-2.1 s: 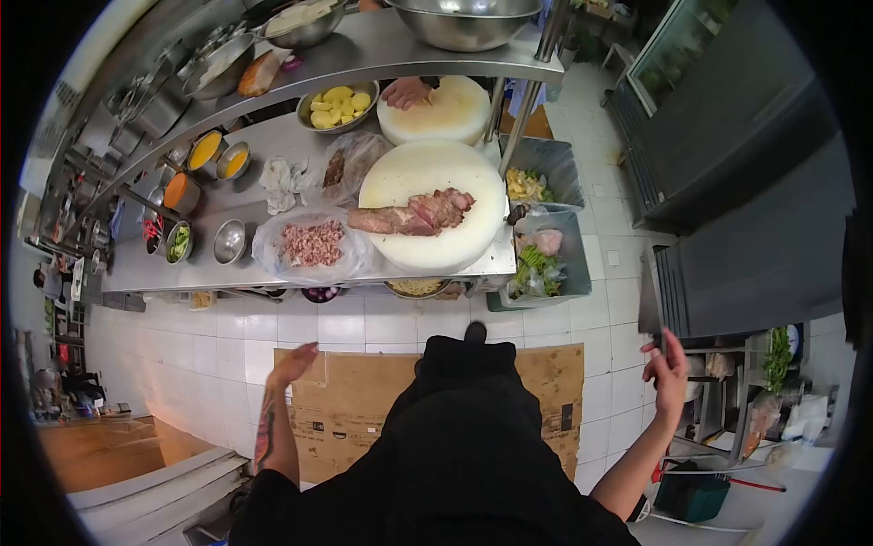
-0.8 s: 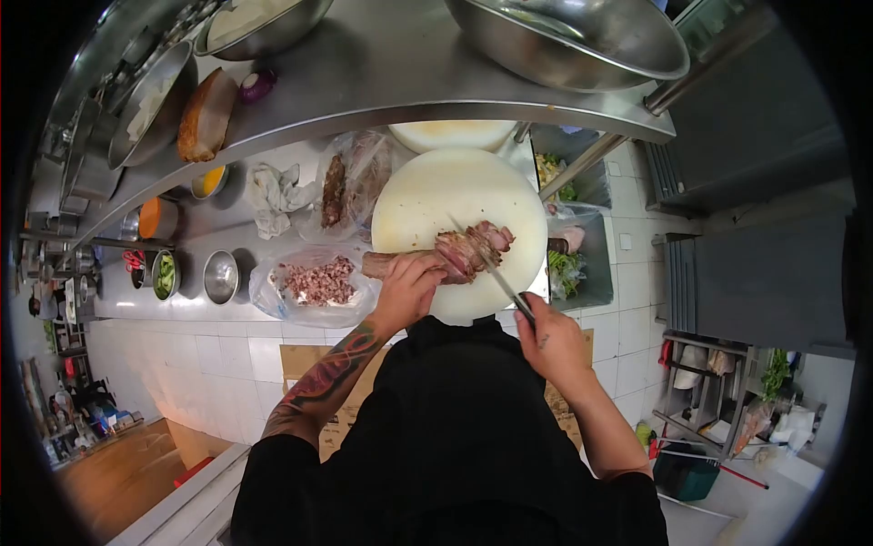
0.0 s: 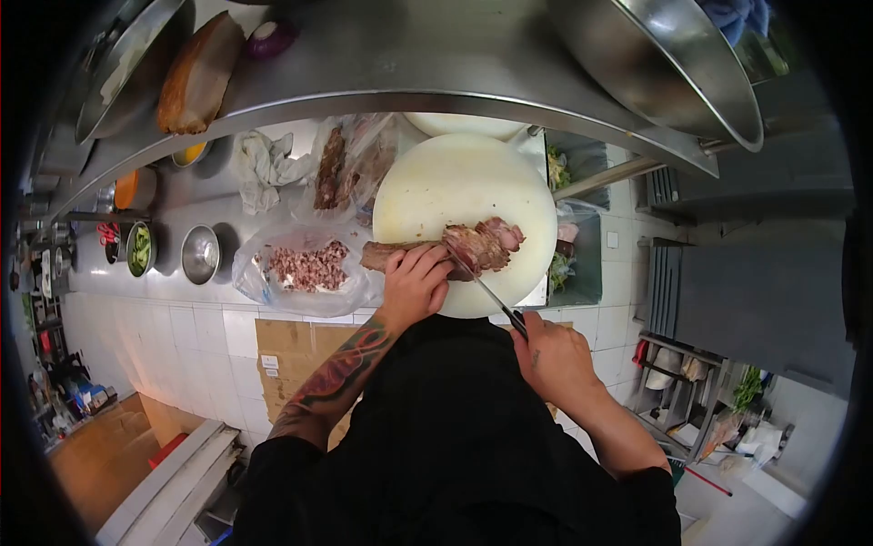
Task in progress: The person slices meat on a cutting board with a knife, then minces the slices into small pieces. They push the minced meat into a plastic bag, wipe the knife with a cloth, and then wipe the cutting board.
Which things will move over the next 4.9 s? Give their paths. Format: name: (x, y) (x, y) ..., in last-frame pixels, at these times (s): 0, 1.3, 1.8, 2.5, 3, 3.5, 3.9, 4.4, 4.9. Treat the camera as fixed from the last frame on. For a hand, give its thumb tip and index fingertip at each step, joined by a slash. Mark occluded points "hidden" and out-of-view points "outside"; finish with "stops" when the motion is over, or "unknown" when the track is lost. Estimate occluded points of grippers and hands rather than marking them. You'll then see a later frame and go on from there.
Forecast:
kitchen knife with black handle: (488, 292) (467, 268) (468, 270) (481, 290) (486, 285) (482, 295) (467, 273) (463, 263) (457, 266)
long chunk of meat: (405, 257) (406, 257) (404, 257) (412, 261) (407, 258) (403, 257) (402, 256) (404, 256) (365, 223)
left hand: (441, 276)/(450, 261) (435, 275)/(445, 264) (435, 274)/(439, 264) (466, 262)/(463, 255) (436, 276)/(439, 266) (436, 275)/(442, 264) (437, 272)/(441, 263) (438, 279)/(441, 258) (390, 247)/(380, 208)
right hand: (516, 331)/(531, 329) (497, 304)/(509, 298) (498, 309)/(506, 295) (500, 318)/(505, 297) (514, 325)/(520, 306) (514, 338)/(526, 328) (493, 302)/(508, 301) (490, 300)/(506, 298) (483, 304)/(496, 299)

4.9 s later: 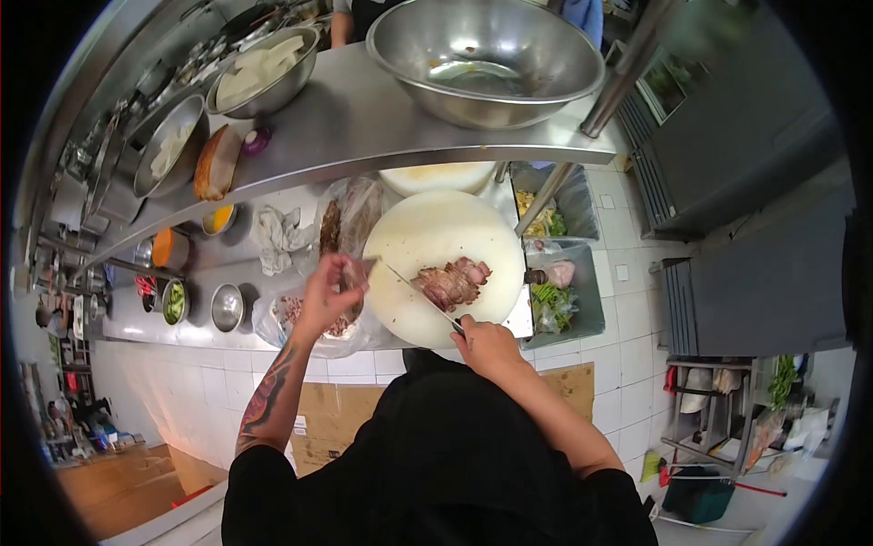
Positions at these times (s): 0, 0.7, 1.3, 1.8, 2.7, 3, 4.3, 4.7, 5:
kitchen knife with black handle: (428, 300) (478, 296) (515, 280) (518, 279) (516, 276) (516, 277) (513, 274) (515, 273) (508, 272)
long chunk of meat: (349, 270) (422, 223) stops
thick pink meat slice: hidden hidden (429, 298) (388, 260) (380, 257) stops
thick pink meat slice: hidden hidden hidden hidden (443, 289) (440, 294) (374, 290) stops
thick pink meat slice: hidden hidden hidden hidden hidden hidden (457, 289) (428, 314) (421, 313)
left hand: (369, 288)/(358, 257) (390, 270)/(392, 252) (419, 301)/(422, 285) (392, 265)/(395, 245) (430, 290)/(437, 276) (427, 295)/(434, 282) (444, 291)/(454, 280) (429, 320)/(428, 310) (416, 315)/(419, 296)
right hand: (455, 331)/(468, 327) (496, 332)/(501, 320) (516, 312)/(515, 313) (518, 313)/(519, 318) (518, 313)/(523, 314) (518, 312)/(523, 315) (516, 310)/(526, 312) (518, 309)/(526, 311) (518, 309)/(526, 303)

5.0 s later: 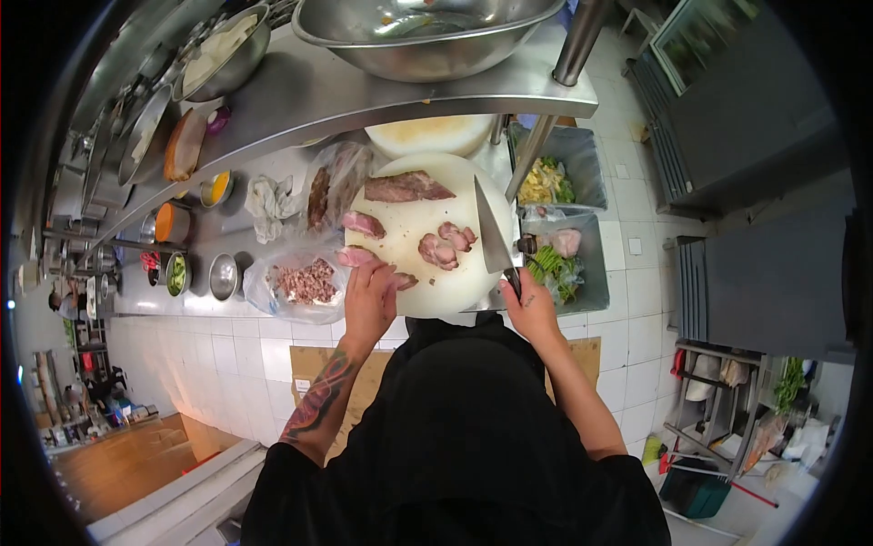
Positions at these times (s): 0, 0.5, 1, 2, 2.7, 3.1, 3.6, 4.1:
kitchen knife with black handle: (494, 239) (497, 240) (457, 258) (511, 237) (509, 248) (506, 249) (481, 250) (467, 248)
left hand: (394, 283)/(396, 263) (429, 267)/(446, 245) (418, 268)/(426, 250) (449, 254)/(469, 231) (449, 244)/(460, 228) (449, 251)/(463, 236) (431, 275)/(436, 255) (436, 264)/(447, 251)
right hand: (503, 279)/(514, 273) (500, 280)/(511, 274) (478, 290)/(492, 285) (527, 266)/(537, 261) (522, 279)/(533, 277) (521, 278)/(532, 274) (506, 278)/(516, 270) (494, 272)/(509, 266)

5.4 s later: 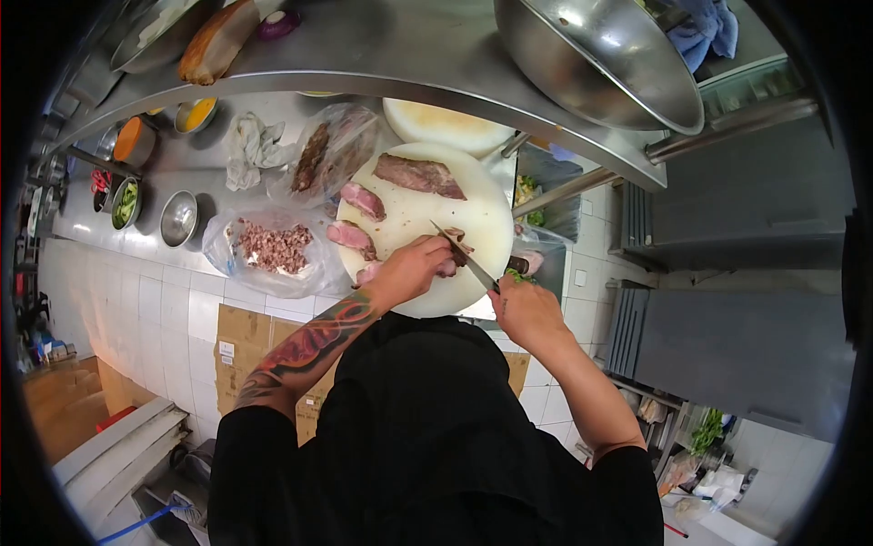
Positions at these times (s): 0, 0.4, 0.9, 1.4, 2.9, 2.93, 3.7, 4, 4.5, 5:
kitchen knife with black handle: (472, 263) (464, 250) (461, 257) (467, 260) (455, 262) (454, 262) (439, 255) (447, 263) (442, 265) (433, 255)
left hand: (433, 264)/(449, 253) (434, 263)/(448, 255) (434, 264)/(447, 253) (434, 265)/(446, 252) (428, 270)/(435, 261) (428, 269)/(435, 260) (421, 269)/(427, 265) (422, 267)/(428, 263) (417, 267)/(425, 264) (414, 261)/(422, 261)
right hand: (492, 288)/(508, 290) (485, 274)/(500, 276) (479, 281)/(495, 282) (486, 284)/(503, 286) (478, 296)/(493, 295) (476, 296)/(492, 294) (461, 287)/(478, 289) (470, 291)/(489, 293) (460, 289)/(477, 289) (451, 281)/(468, 283)

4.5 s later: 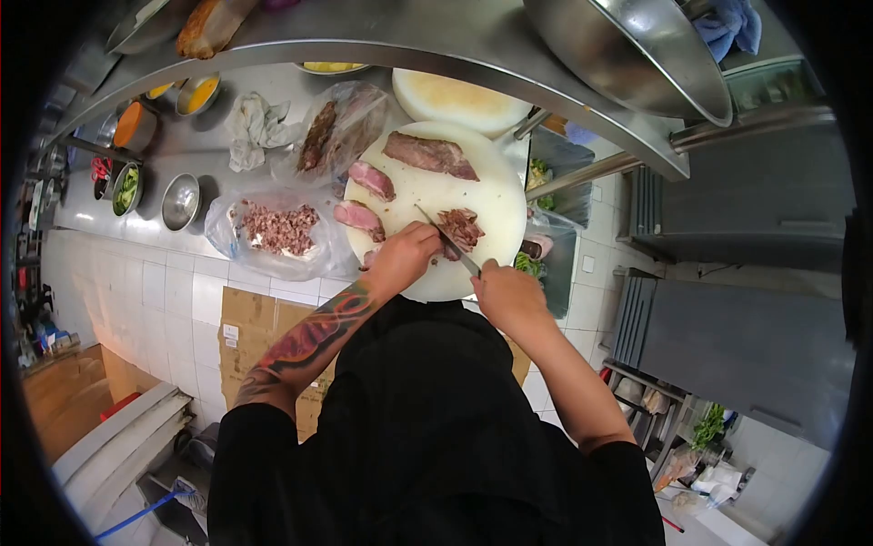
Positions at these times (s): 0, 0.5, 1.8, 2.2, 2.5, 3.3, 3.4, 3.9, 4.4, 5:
kitchen knife with black handle: (454, 248) (444, 237) (457, 246) (460, 251) (450, 242) (504, 239) (507, 237) (501, 243) (517, 237) (511, 235)
thick pink meat slice: (370, 258) (370, 258) (370, 258) (370, 258) (370, 258) (387, 253) (387, 254) (389, 252) (378, 257) (378, 257)
left hand: (428, 250)/(436, 247) (425, 244)/(433, 243) (428, 248)/(438, 245) (430, 252)/(440, 247) (428, 250)/(438, 246) (368, 266)/(368, 236) (378, 271)/(379, 237) (400, 271)/(413, 239) (450, 262)/(496, 233) (475, 248)/(478, 228)
right hand: (472, 274)/(489, 274) (463, 265)/(480, 267) (480, 272)/(496, 274) (483, 279)/(499, 280) (474, 270)/(489, 272) (507, 278)/(512, 266) (511, 274)/(516, 262) (509, 276)/(513, 260) (516, 273)/(518, 264) (514, 270)/(518, 260)

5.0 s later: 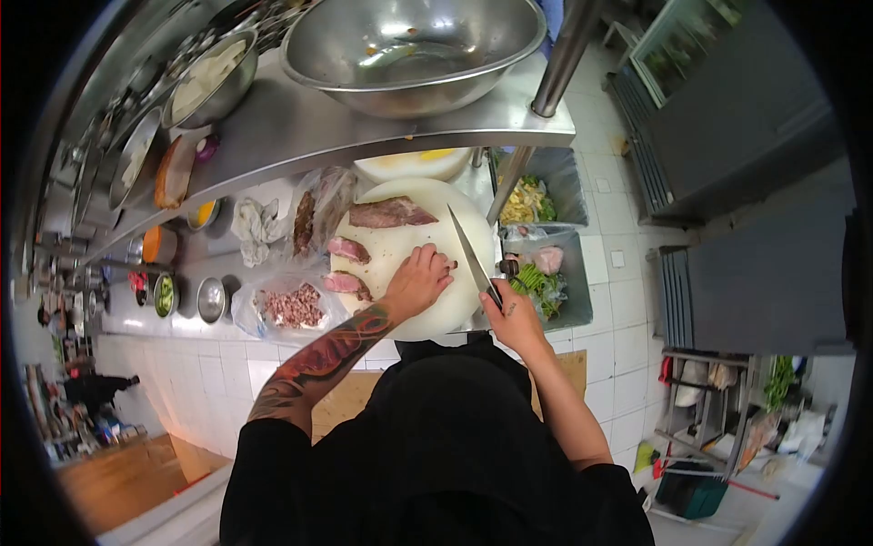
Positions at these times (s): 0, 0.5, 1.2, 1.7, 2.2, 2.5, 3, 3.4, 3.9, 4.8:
kitchen knife with black handle: (473, 261) (470, 271) (461, 272) (443, 264) (442, 262) (441, 262) (441, 270) (432, 263) (440, 272) (448, 271)
left hand: (450, 282)/(448, 263) (449, 285)/(424, 252) (435, 277)/(433, 267) (436, 276)/(436, 267) (434, 276)/(435, 269) (435, 278)/(434, 269) (435, 281)/(434, 268) (436, 281)/(433, 272) (432, 283)/(430, 273) (414, 274)/(416, 266)
right hand: (483, 292)/(490, 281) (492, 303)/(495, 287) (488, 297)/(499, 292) (470, 288)/(487, 287) (466, 283)/(483, 279) (465, 284)/(481, 278) (469, 291)/(487, 289) (459, 286)/(475, 283) (464, 295)/(482, 293) (470, 293)/(487, 290)

